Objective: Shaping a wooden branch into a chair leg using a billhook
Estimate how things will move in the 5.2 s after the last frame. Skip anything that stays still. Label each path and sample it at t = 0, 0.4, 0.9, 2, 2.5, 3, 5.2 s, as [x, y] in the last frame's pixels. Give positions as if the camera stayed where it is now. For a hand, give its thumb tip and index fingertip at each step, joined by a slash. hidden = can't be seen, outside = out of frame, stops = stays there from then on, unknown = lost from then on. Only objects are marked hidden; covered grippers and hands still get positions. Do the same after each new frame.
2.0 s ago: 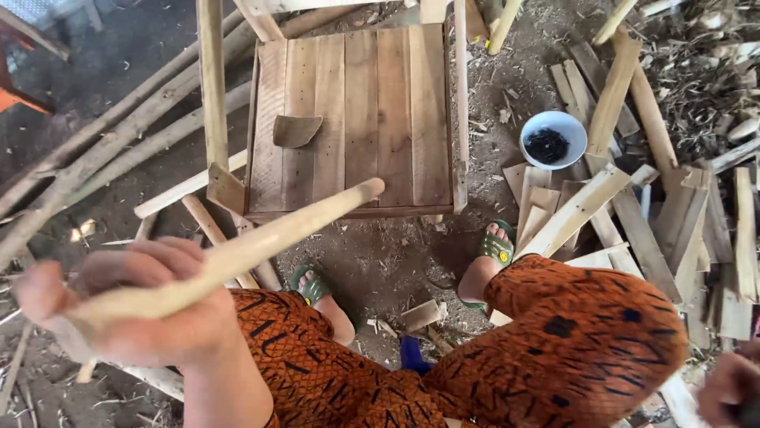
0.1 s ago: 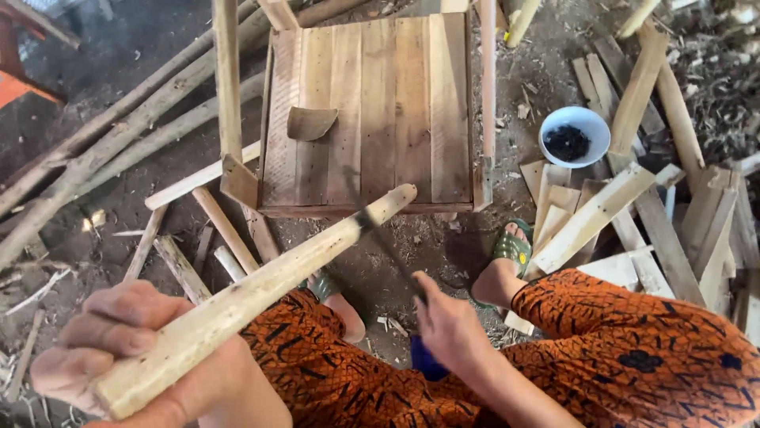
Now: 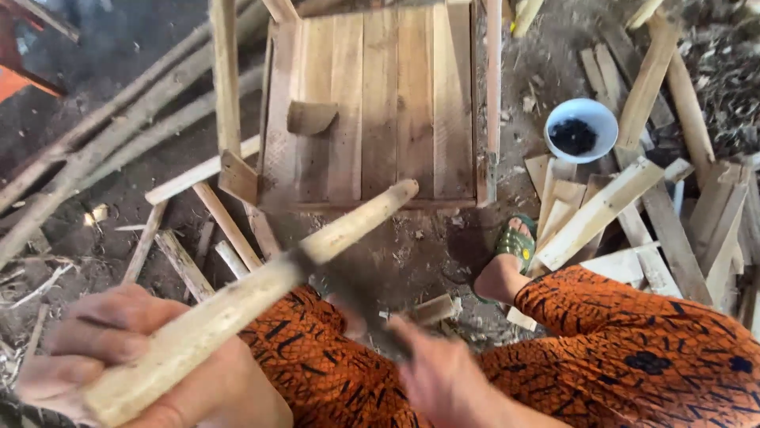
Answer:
pale peeled wooden branch: [267, 285] [259, 275] [263, 271] [270, 260] [288, 247] [299, 238] hidden
curved dark billhook: [356, 307] [352, 301] [314, 336] [388, 273] [338, 294] [357, 302] [440, 254]
left hand: outside/[99, 351] [71, 409]/[79, 328] [28, 396]/[51, 324] [51, 393]/[26, 317] unknown
right hand: [397, 351]/[389, 340] [408, 341]/[393, 325] [386, 359]/[368, 373] [421, 323]/[416, 295] [419, 356]/[394, 335] [534, 198]/[518, 205] [447, 301]/[436, 287]

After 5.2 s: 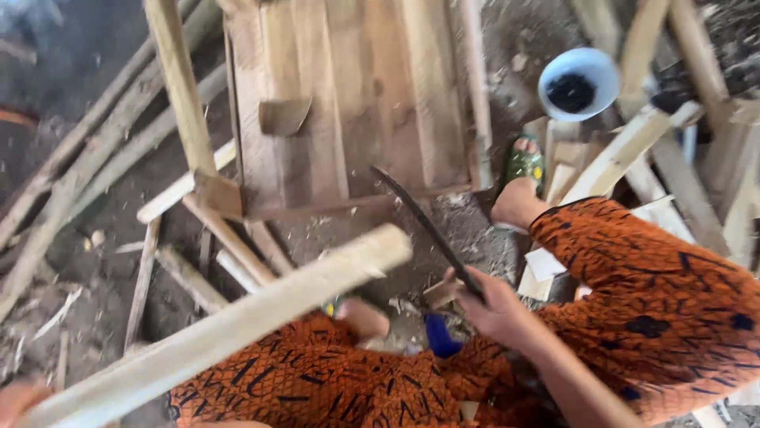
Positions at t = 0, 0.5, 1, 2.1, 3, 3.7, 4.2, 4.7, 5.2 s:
pale peeled wooden branch: hidden [298, 351] [374, 251] [331, 271] [339, 252] [330, 251] [330, 251] [326, 251] [336, 256]
curved dark billhook: [445, 247] [426, 273] [455, 279] [368, 296] [372, 278] [367, 277] [368, 270] [381, 262] [345, 288]
right hand: [457, 296]/[444, 282] [440, 297]/[419, 301] [451, 301]/[432, 269] [390, 324]/[382, 297] [397, 306]/[389, 281] [385, 311]/[380, 288] [395, 307]/[389, 286] [395, 290]/[387, 269] [360, 296]/[349, 269]

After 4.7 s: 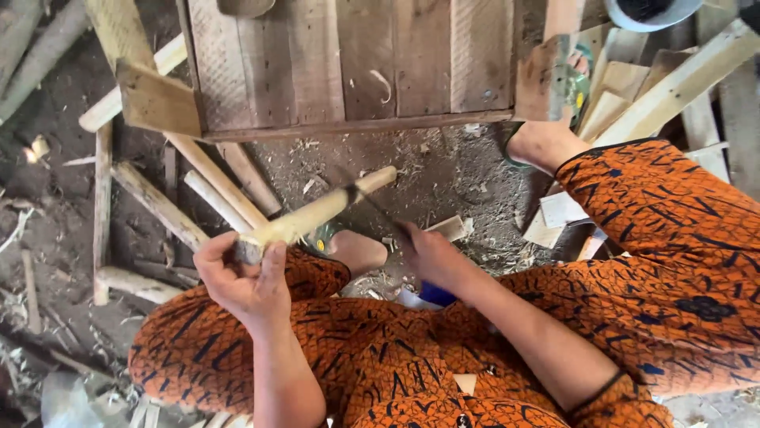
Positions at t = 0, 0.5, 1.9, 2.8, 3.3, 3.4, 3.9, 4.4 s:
pale peeled wooden branch: [323, 208] [337, 218] [347, 225] [343, 227] [347, 229] [344, 224] [331, 222] [341, 216]
curved dark billhook: [386, 219] [349, 258] [341, 274] [341, 287] [388, 225] [391, 222] [370, 246] [330, 269]
left hand: [279, 242]/[233, 233] [327, 270]/[294, 244] [338, 286]/[309, 268] [332, 279]/[306, 257] [329, 287]/[311, 275] [313, 285]/[299, 269] [317, 281]/[283, 264] [319, 290]/[283, 259]
right hand: [402, 252]/[392, 226] [371, 273]/[351, 231] [363, 298]/[351, 242] [360, 314]/[350, 245] [395, 246]/[396, 216] [397, 245]/[400, 211] [378, 268]/[372, 233] [361, 287]/[345, 247]

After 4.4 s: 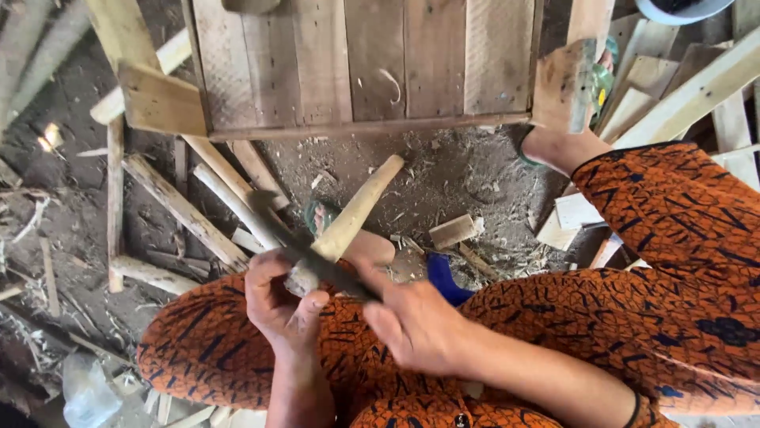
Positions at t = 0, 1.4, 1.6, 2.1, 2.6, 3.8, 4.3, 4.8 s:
pale peeled wooden branch: [349, 221] [359, 224] [359, 227] [362, 227] [349, 220] [342, 220] [357, 224] [379, 259]
curved dark billhook: [338, 277] [348, 266] [347, 275] [357, 250] [345, 288] [336, 280] [353, 254] [425, 208]
left hand: [327, 301]/[289, 267] [322, 297]/[306, 279] [322, 297]/[314, 282] [329, 293]/[318, 277] [315, 291]/[286, 274] [318, 287]/[291, 264] [348, 296]/[314, 272] [374, 276]/[375, 247]
right hand: [371, 297]/[354, 252] [368, 291]/[358, 233] [363, 303]/[352, 243] [389, 263]/[372, 232] [374, 307]/[366, 251] [379, 295]/[351, 246] [378, 272]/[357, 252] [433, 210]/[419, 201]

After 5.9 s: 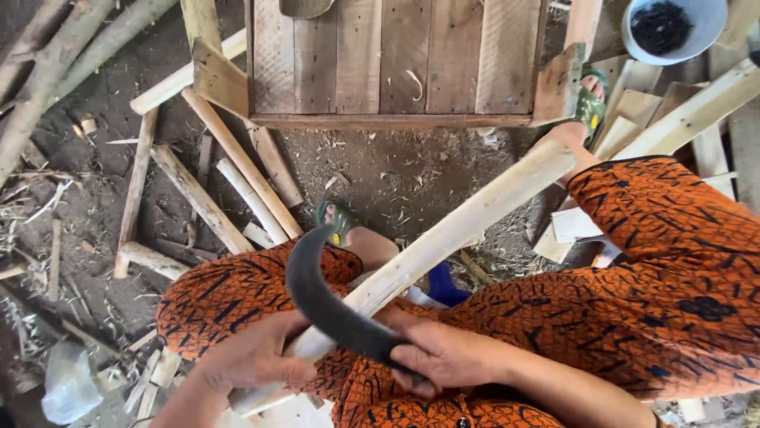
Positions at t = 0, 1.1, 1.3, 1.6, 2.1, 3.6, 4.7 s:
pale peeled wooden branch: [410, 264] [374, 267] [363, 271] [385, 276] [363, 272] [339, 274] [336, 269]
curved dark billhook: [362, 336] [415, 281] [370, 332] [391, 290] [471, 244] [472, 230] [471, 213]
left hand: [313, 381]/[336, 333] [347, 345]/[364, 294] [377, 338]/[384, 263] [350, 331]/[375, 295] [357, 334]/[360, 282] [326, 317]/[342, 272] [331, 299]/[343, 259]
right hand: [403, 353]/[396, 357] [438, 315]/[409, 249] [400, 356]/[390, 279] [403, 333]/[397, 268] [487, 285]/[467, 244] [468, 259]/[449, 212] [461, 226]/[453, 206]

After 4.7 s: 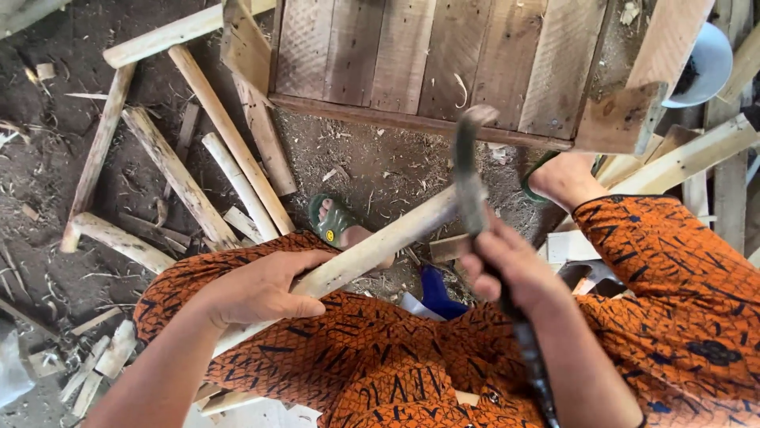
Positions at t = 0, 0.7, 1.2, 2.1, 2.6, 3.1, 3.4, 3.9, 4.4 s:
pale peeled wooden branch: [332, 275] [335, 273] [333, 269] [339, 277] [338, 267] [352, 282] [335, 295] [322, 305] [323, 304]
curved dark billhook: [479, 232] [374, 297] [391, 279] [473, 233] [383, 283] [421, 281] [451, 251] [411, 272] [447, 239]
left hand: [326, 308]/[338, 263] [322, 300]/[341, 269] [331, 306]/[352, 270] [334, 308]/[337, 302] [340, 302]/[368, 256] [341, 320]/[367, 270] [322, 336]/[348, 278] [311, 341]/[328, 296] [308, 341]/[330, 301]
right hand: [468, 244]/[459, 222] [388, 301]/[372, 255] [406, 285]/[392, 242] [478, 230]/[462, 204] [394, 300]/[375, 261] [436, 293]/[418, 241] [461, 265]/[440, 227] [420, 283]/[464, 214] [453, 254]/[446, 210]

